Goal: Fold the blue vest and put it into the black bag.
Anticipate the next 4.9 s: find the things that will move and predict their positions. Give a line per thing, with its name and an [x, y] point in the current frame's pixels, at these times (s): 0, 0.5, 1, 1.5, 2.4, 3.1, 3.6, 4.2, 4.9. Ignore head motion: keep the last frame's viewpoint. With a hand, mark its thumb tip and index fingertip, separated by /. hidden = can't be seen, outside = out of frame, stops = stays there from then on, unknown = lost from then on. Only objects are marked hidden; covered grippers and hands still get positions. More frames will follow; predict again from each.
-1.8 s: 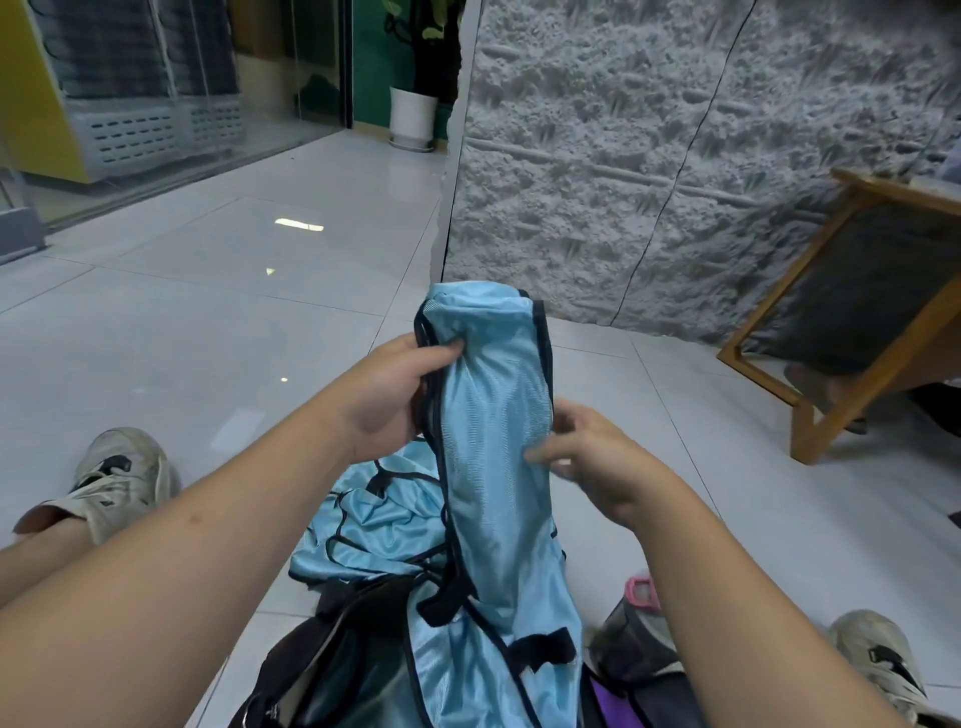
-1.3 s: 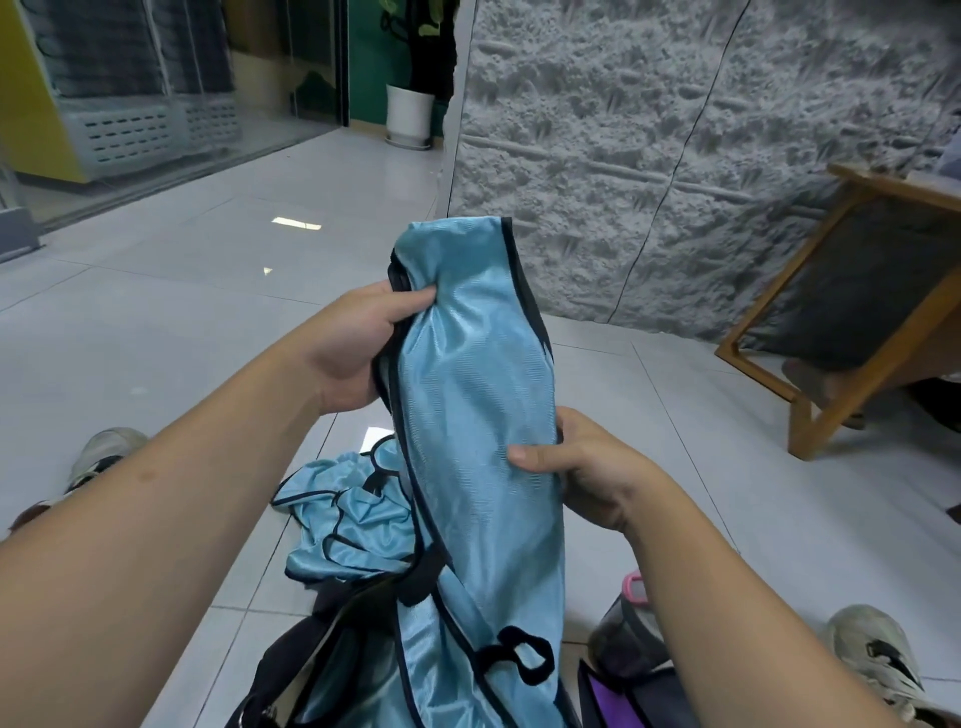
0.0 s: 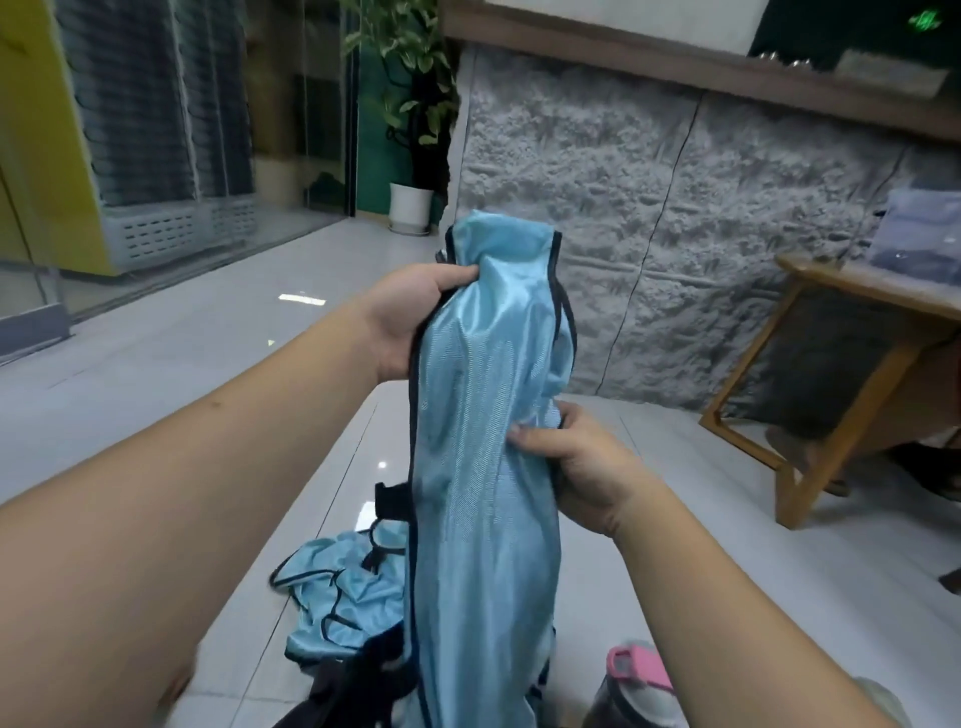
light blue vest with black trim: [483, 480] [459, 432] [490, 472] [471, 512] [472, 554] [438, 570] [452, 527] [451, 630] [428, 599]
left hand: [485, 270]/[513, 302] [430, 185]/[454, 200] [415, 285]/[438, 292] [381, 321]/[464, 374] [428, 428]/[430, 420] [441, 506]/[443, 473] [419, 422]/[397, 424] [399, 639]/[371, 618] [423, 543]/[372, 523]
right hand: [497, 434]/[483, 419] [522, 377]/[512, 352] [582, 343]/[546, 353] [530, 400]/[504, 407] [537, 464]/[563, 382] [538, 531]/[542, 523] [563, 461]/[525, 450] [531, 627]/[536, 629] [474, 569]/[508, 568]

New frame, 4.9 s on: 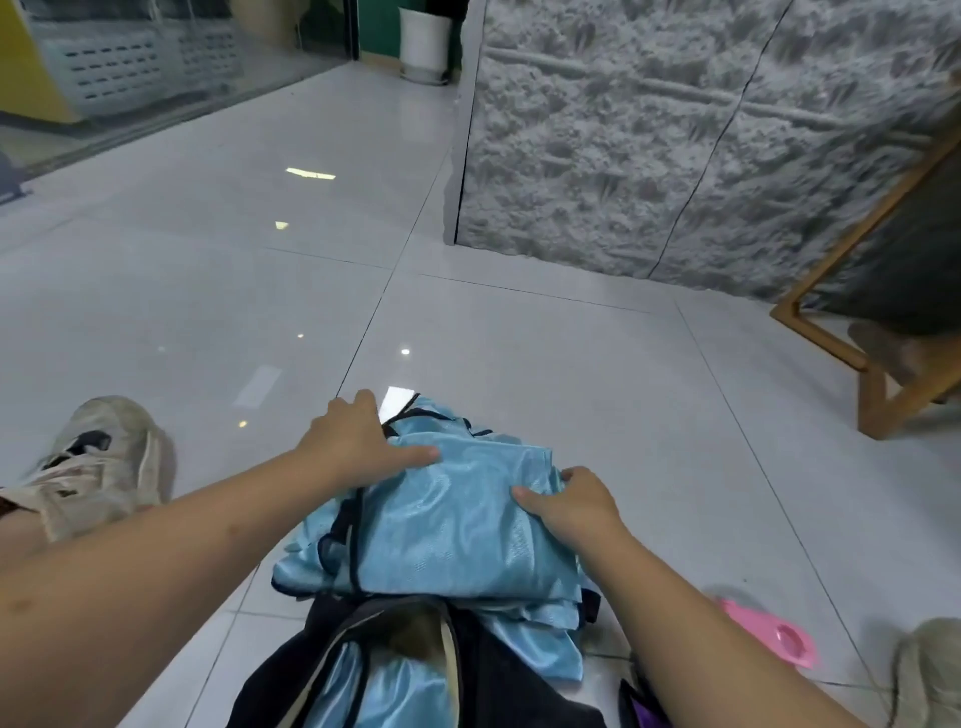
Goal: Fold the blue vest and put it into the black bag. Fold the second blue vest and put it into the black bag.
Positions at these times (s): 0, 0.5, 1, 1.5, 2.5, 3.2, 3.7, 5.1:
light blue vest with black trim: [451, 522] [464, 524] [448, 501] [412, 633] outside outside outside outside
black duffel bag: [413, 672] [413, 672] [413, 672] [413, 672] [413, 672] outside outside outside
left hand: [443, 457]/[378, 427] [438, 509]/[413, 501] [402, 486]/[406, 481] [333, 642]/[349, 591] outside outside outside/[337, 698] outside/[392, 693]
right hand: [510, 488]/[553, 487] [501, 516]/[521, 509] [503, 491]/[496, 479] [484, 681]/[466, 619] outside outside outside outside/[461, 707]

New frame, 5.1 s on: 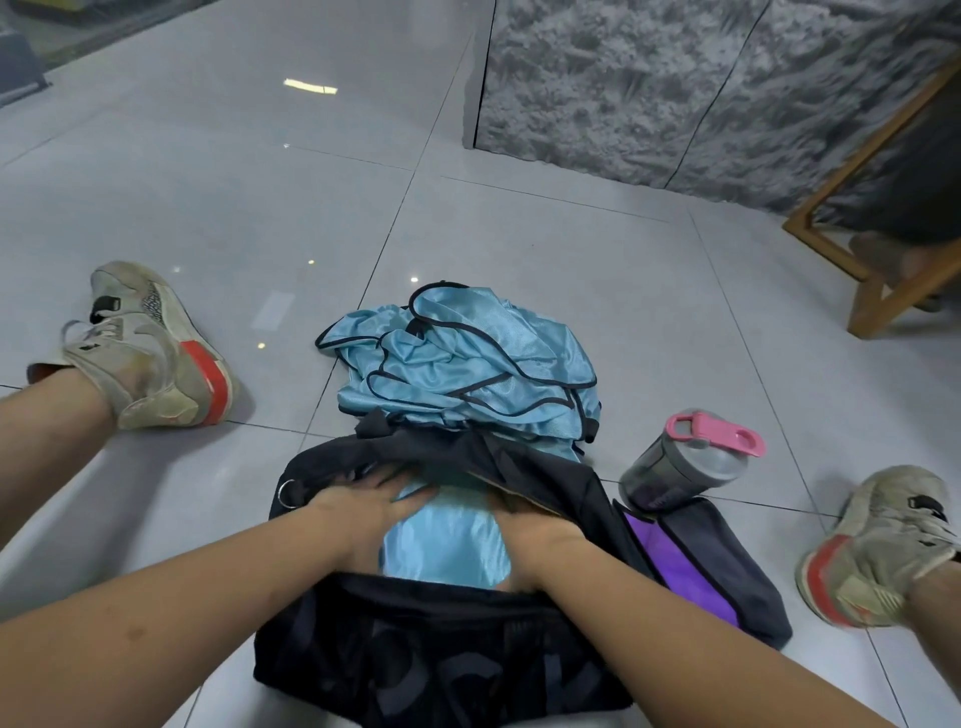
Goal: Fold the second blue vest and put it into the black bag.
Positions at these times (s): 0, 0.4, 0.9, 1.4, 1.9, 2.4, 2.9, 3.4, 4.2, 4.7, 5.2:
light blue vest with black trim: [447, 540] [463, 531] [431, 515] [431, 515] [431, 515] [431, 515] hidden hidden hidden hidden hidden
light blue vest with black trim: [466, 363] [466, 363] [474, 355] [470, 348] [421, 329] [443, 401] [440, 417] [464, 447] [440, 447] [432, 464] [401, 438]
black duffel bag: [451, 593] [448, 575] [313, 496] stops
left hand: [395, 566]/[433, 482] [435, 521]/[454, 498] [459, 357]/[455, 329] [446, 348]/[451, 344] [348, 267]/[371, 252] [399, 347]/[385, 325] [388, 353]/[386, 364] [412, 376]/[402, 381] [452, 307]/[421, 306] [389, 308]/[401, 301] [355, 219]/[403, 244]
right hand: [491, 586]/[485, 498] [464, 528]/[476, 511] [511, 372]/[522, 336] [474, 367]/[486, 352] [474, 399]/[489, 405] [508, 407]/[507, 401] [506, 359]/[521, 356] [549, 451]/[538, 445] [453, 408]/[437, 387] [460, 395]/[457, 407] [458, 484]/[433, 437]

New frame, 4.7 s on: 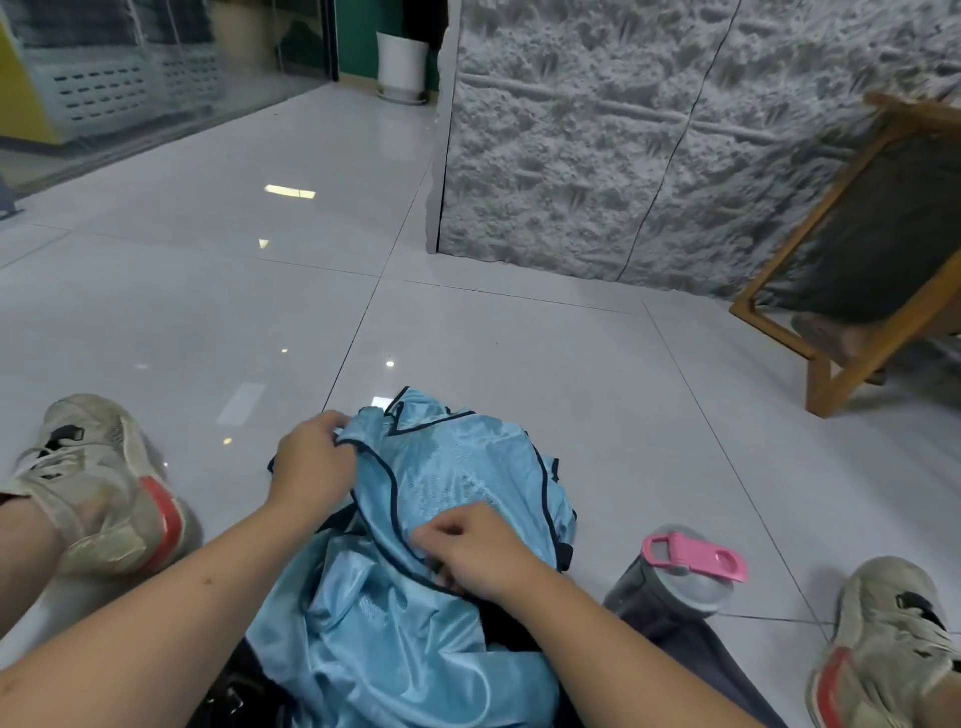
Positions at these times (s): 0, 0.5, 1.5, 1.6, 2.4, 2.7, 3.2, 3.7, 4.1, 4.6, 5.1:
light blue vest with black trim: [390, 615] [352, 593] [420, 575] [426, 572] [442, 469] [465, 471] [444, 417] [449, 415] [434, 448] [485, 406] [474, 424]
left hand: [343, 437]/[356, 427] [301, 361]/[353, 378] [356, 380]/[353, 375] [357, 370]/[356, 366] [381, 173]/[382, 140] [388, 152]/[388, 133] [365, 118]/[370, 117] [321, 91]/[360, 59] [398, 86]/[413, 92] [547, 150]/[562, 104] [586, 144]/[577, 95]
right hand: [418, 535]/[417, 546] [418, 646]/[392, 582] [515, 496]/[516, 494] [544, 507]/[532, 494] [642, 379]/[630, 376] [685, 231]/[646, 221] [723, 71]/[685, 48] [703, 101]/[744, 34] [718, 64]/[753, 0] [583, 85]/outside [555, 101]/[565, 23]

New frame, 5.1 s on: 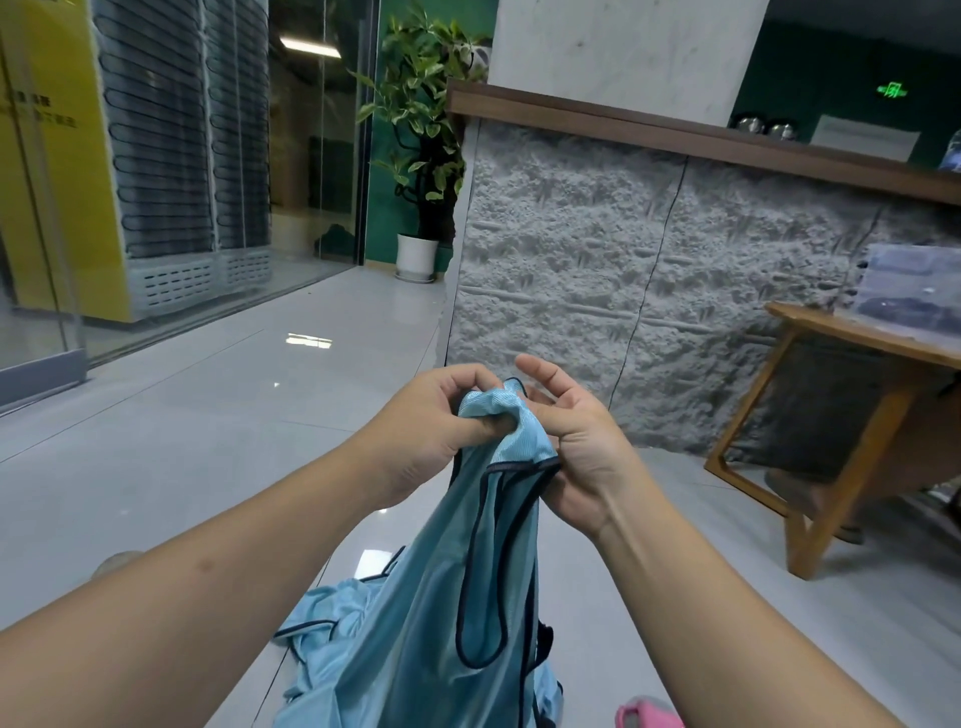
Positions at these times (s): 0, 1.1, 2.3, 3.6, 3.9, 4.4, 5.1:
light blue vest with black trim: [451, 593] [465, 603] [489, 612] [475, 491] [472, 484] [454, 496] [464, 463]
left hand: [515, 425]/[506, 409] [487, 436]/[433, 451] [441, 535]/[465, 533] [454, 541]/[468, 488] [449, 500]/[437, 467] [425, 534]/[453, 501] [538, 508]/[481, 530]
right hand: [497, 406]/[503, 366] [503, 418]/[479, 409] [561, 391]/[539, 380] [595, 265]/[584, 260] [594, 274]/[581, 269] [581, 276]/[563, 277] [555, 272]/[532, 282]

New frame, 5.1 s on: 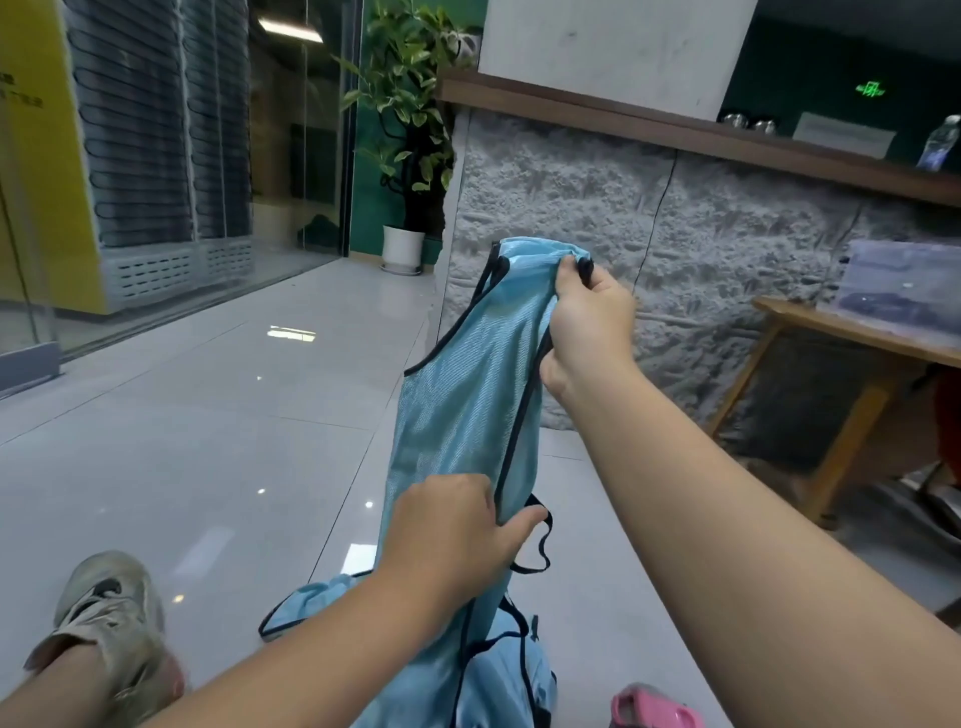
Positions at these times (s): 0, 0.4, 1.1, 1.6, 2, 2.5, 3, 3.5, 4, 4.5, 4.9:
light blue vest with black trim: [466, 458] [470, 455] [484, 477] [475, 473] [436, 494] [441, 524] [430, 508] [442, 546] [460, 506] [458, 610] [461, 538]
left hand: [540, 503]/[483, 526] [485, 489]/[453, 512] [511, 505]/[471, 538] [457, 498]/[457, 467] [434, 481]/[453, 469] [404, 351]/[441, 394] [411, 399]/[428, 401] [442, 437]/[420, 420] [450, 423]/[452, 397] [438, 505]/[433, 462] [428, 474]/[438, 467]
right hand: [557, 265]/[533, 275] [575, 269]/[552, 281] [577, 264]/[555, 272] [599, 243]/[577, 241] [611, 287]/[588, 296] [534, 398]/[470, 461] [489, 427]/[520, 376] [496, 455]/[513, 425] [530, 437]/[526, 438] [514, 530]/[501, 511] [521, 495]/[516, 488]

